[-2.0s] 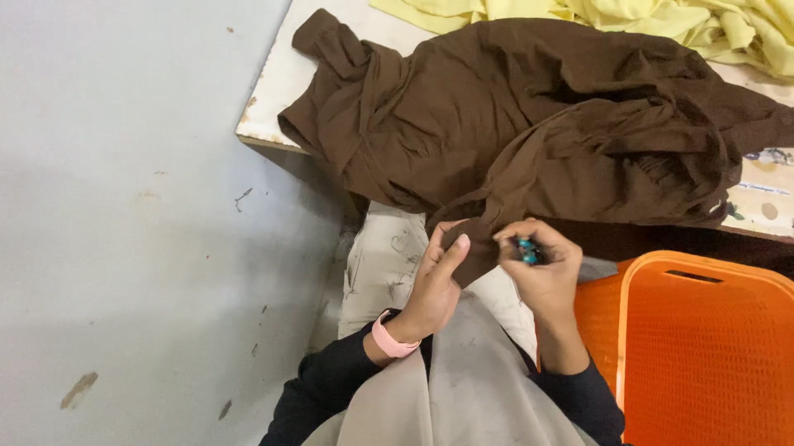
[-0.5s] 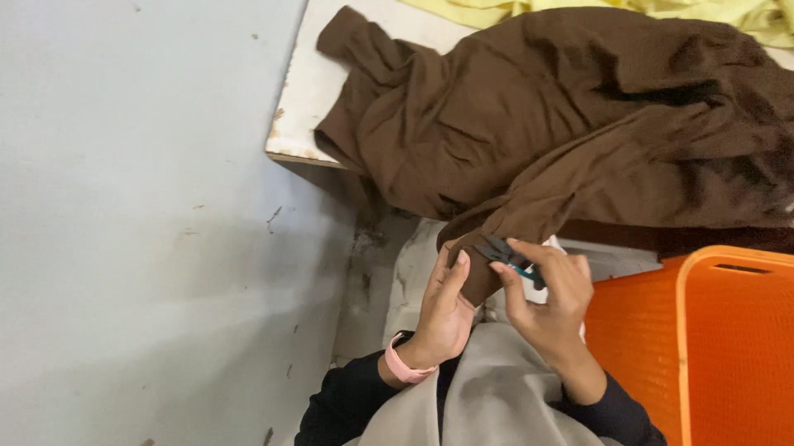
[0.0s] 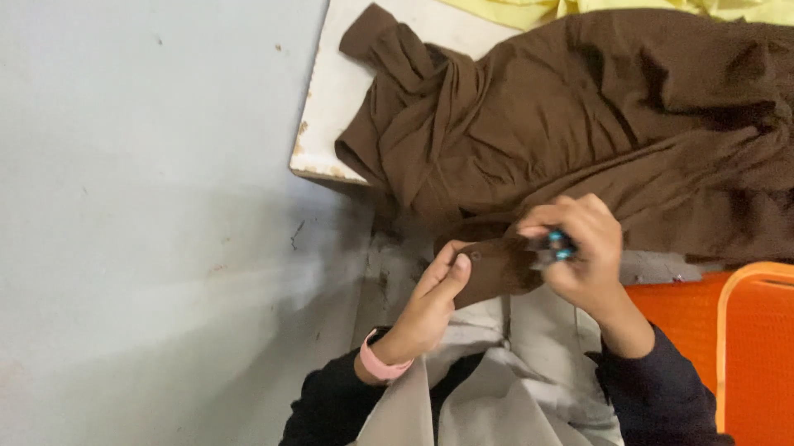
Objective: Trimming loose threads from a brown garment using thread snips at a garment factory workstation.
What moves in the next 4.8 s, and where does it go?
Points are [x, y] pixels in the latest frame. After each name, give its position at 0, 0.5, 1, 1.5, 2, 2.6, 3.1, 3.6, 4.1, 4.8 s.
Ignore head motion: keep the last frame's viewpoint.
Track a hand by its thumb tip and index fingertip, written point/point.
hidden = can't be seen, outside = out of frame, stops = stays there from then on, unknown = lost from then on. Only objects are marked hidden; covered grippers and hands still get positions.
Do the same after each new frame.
brown long-sleeved garment: [577, 136] [598, 121] [598, 107] [577, 91] [566, 88] [602, 119] [648, 108] [629, 102] [613, 86] [611, 98]
teal and black thread snips: [556, 247] [570, 216] [562, 195] [523, 128] [505, 125] [526, 118] [600, 161] [599, 150] [583, 159] [589, 202]
left hand: [459, 254]/[477, 254] [473, 234]/[485, 227] [509, 199]/[515, 198] [453, 132]/[448, 132] [446, 125]/[436, 126] [455, 130]/[454, 130] [554, 152]/[553, 159] [549, 148]/[550, 162] [546, 127]/[549, 135] [552, 145]/[520, 107]
right hand: [530, 226]/[519, 232] [542, 181]/[541, 193] [527, 170]/[527, 178] [514, 102]/[517, 108] [494, 114]/[504, 109] [512, 118]/[524, 96] [573, 172]/[579, 146] [577, 150]/[581, 143] [574, 161]/[578, 150] [559, 181]/[549, 184]

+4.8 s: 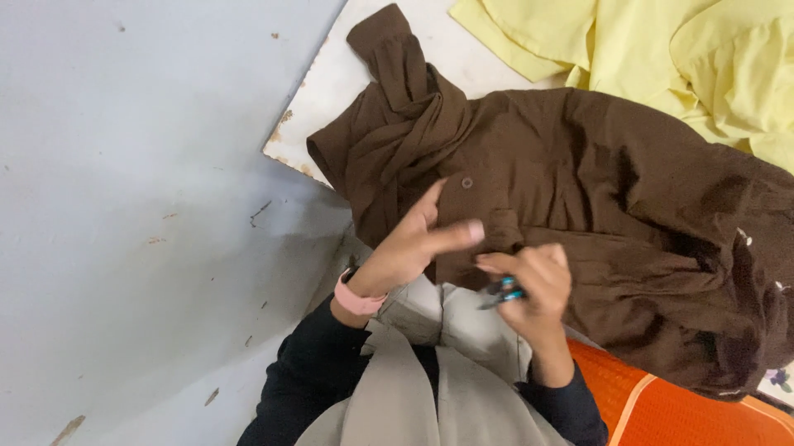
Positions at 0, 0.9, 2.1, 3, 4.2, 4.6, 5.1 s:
brown long-sleeved garment: [552, 204] [585, 193] [571, 197] [565, 221] [552, 201] [556, 203] [556, 211]
teal and black thread snips: [504, 292] [568, 272] [529, 302] [517, 323] [516, 353] [525, 355] [516, 330]
left hand: [481, 233]/[476, 177] [504, 219]/[476, 149] [498, 277]/[454, 185] [475, 306]/[433, 211] [470, 276]/[432, 191] [476, 283]/[438, 193] [469, 289]/[436, 195]
right hand: [486, 262]/[475, 262] [545, 268]/[564, 249] [516, 297]/[527, 284] [506, 318]/[511, 307] [495, 325]/[491, 323] [520, 332]/[500, 327] [486, 299]/[493, 288]

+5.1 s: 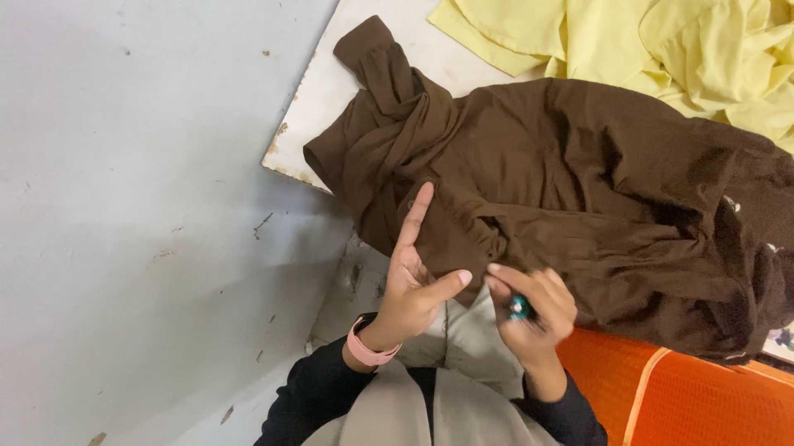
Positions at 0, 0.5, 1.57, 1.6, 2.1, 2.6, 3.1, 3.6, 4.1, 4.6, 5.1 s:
teal and black thread snips: [519, 307] [538, 303] [535, 286] [536, 287] [550, 319] [576, 337] [558, 342] [521, 282] [531, 288] [516, 302] [534, 291]
left hand: [469, 271]/[429, 186] [442, 257]/[432, 234] [496, 393]/[484, 376] [502, 410]/[500, 380] [487, 288]/[485, 272] [470, 273]/[467, 261] [463, 266]/[458, 245] [468, 274]/[468, 264] [481, 287]/[479, 252] [472, 289]/[462, 256] [438, 242]/[426, 214]
right hand: [487, 280]/[493, 270] [512, 272]/[520, 267] [495, 274]/[501, 274] [497, 275]/[501, 272] [511, 291]/[525, 277] [548, 319]/[536, 322] [538, 323]/[528, 317] [496, 277]/[509, 271] [495, 275]/[508, 271] [510, 279]/[504, 286] [493, 274]/[511, 253]

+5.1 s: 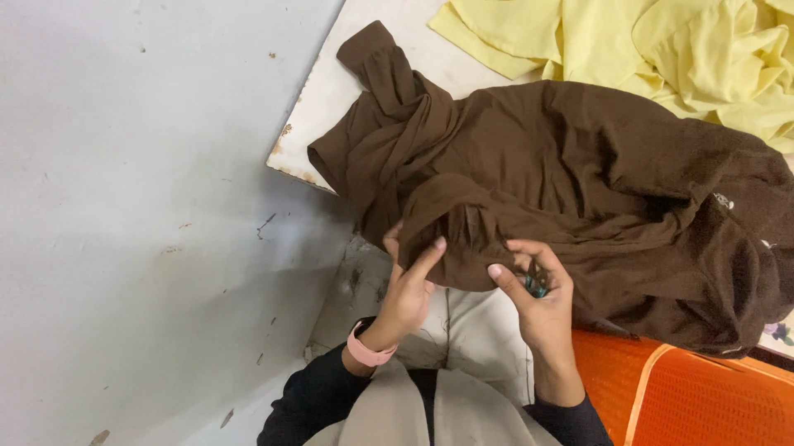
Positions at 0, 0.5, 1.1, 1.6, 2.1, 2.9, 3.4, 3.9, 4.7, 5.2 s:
teal and black thread snips: [535, 284] [555, 285] [530, 335] [532, 290] [513, 320] [569, 321] [527, 351] [517, 277] [526, 290] [516, 295]
left hand: [441, 235]/[430, 208] [410, 238]/[442, 223] [461, 264]/[460, 265] [479, 274]/[450, 308] [452, 279]/[476, 302] [478, 271]/[482, 240] [478, 267]/[481, 258] [478, 275]/[482, 265] [474, 287]/[474, 291] [476, 290]/[479, 292]
right hand: [495, 268]/[512, 247] [525, 261]/[534, 256] [508, 295]/[504, 295] [520, 283]/[534, 277] [502, 307]/[500, 285] [528, 289]/[543, 273] [475, 364]/[485, 321] [512, 274]/[511, 272] [510, 287]/[512, 280] [502, 294]/[506, 284]

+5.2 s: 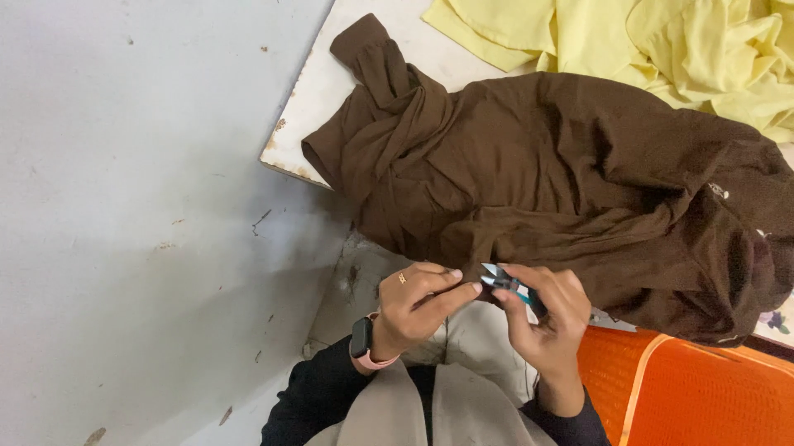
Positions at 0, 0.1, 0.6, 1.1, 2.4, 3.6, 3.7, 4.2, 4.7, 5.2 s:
teal and black thread snips: [512, 286] [523, 285] [533, 299] [522, 269] [532, 291] [518, 315] [531, 335] [479, 282] [490, 267] [501, 276]
left hand: [472, 281]/[475, 284] [472, 281]/[474, 286] [472, 310]/[480, 312] [432, 253]/[434, 256] [490, 294]/[505, 258] [463, 285]/[447, 227] [445, 273]/[424, 217] [371, 246]/[383, 221] [389, 251]/[364, 204] [398, 256]/[349, 215]
right hand: [498, 286]/[502, 275] [510, 279]/[512, 276] [492, 303]/[509, 280] [474, 265]/[506, 226] [516, 284]/[533, 273] [489, 278]/[490, 276] [504, 304]/[502, 311] [472, 259]/[466, 266] [468, 245]/[469, 242] [468, 254]/[476, 253]

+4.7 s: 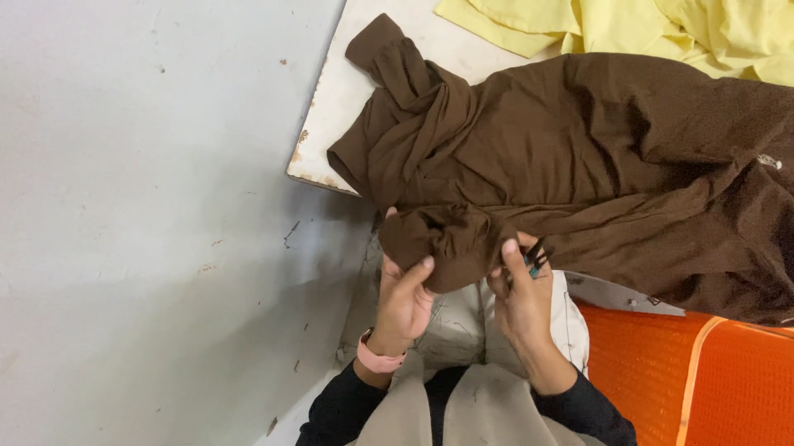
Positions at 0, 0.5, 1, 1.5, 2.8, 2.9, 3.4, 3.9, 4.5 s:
brown long-sleeved garment: [567, 168] [570, 163] [569, 168] [570, 160] [575, 160] [573, 163] [579, 185] [589, 188] [611, 165]
teal and black thread snips: [533, 263] [545, 272] [554, 276] [550, 264] [527, 279] [518, 281] [525, 378] stops
left hand: [428, 255]/[397, 209] [439, 260]/[387, 223] [496, 227]/[503, 232] [488, 248]/[489, 237] [475, 250]/[473, 229] [451, 270]/[414, 224] [432, 311]/[422, 319] [529, 342]/[526, 356] [514, 350]/[510, 338]
right hand: [508, 242]/[508, 239] [508, 252]/[516, 250] [524, 263]/[519, 258] [522, 249]/[517, 248] [490, 272]/[499, 265] [487, 271]/[494, 269] [499, 322]/[490, 322] [544, 366]/[536, 364] [564, 335]/[524, 325]

